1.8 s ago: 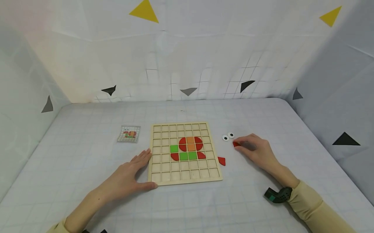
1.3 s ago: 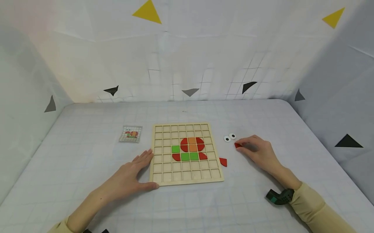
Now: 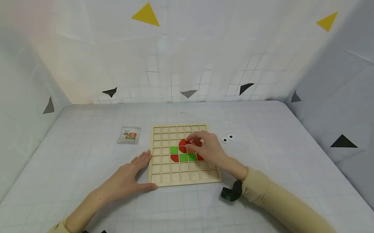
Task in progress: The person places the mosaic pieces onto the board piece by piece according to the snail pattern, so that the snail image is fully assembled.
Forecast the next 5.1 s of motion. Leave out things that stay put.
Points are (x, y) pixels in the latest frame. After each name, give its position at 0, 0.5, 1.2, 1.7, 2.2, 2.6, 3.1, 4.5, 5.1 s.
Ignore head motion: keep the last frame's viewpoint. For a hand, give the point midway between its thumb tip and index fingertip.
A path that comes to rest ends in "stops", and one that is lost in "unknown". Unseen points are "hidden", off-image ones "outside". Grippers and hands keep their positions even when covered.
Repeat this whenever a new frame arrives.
red quarter-circle mosaic tile: (187, 142) (174, 140) stops
right hand: (190, 144) (176, 142) (176, 142) (190, 129) (223, 141) (229, 151) (227, 157) (227, 158) (228, 153)

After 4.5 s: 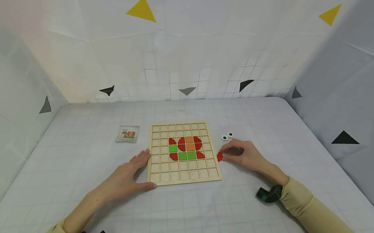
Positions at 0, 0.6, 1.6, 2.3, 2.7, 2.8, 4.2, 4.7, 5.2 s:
red quarter-circle mosaic tile: (220, 157) (220, 153) (168, 140) (164, 142) stops
right hand: (226, 156) (228, 152) (174, 139) (170, 141) (171, 140) (171, 137) (230, 136) (228, 138) (228, 138)

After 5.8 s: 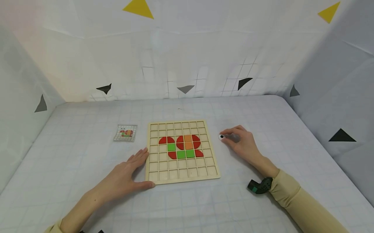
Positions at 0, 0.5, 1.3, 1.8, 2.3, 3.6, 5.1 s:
round white eye tile: (222, 137) (222, 135) (175, 124) (171, 131) stops
right hand: (226, 137) (225, 136) (179, 124) (173, 131) (173, 132) (222, 125) (232, 132)

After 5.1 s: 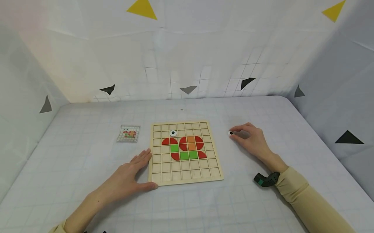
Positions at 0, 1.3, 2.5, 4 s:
round white eye tile: (231, 133) (192, 131) (165, 134) (165, 134)
right hand: (235, 134) (196, 130) (168, 133) (246, 133)

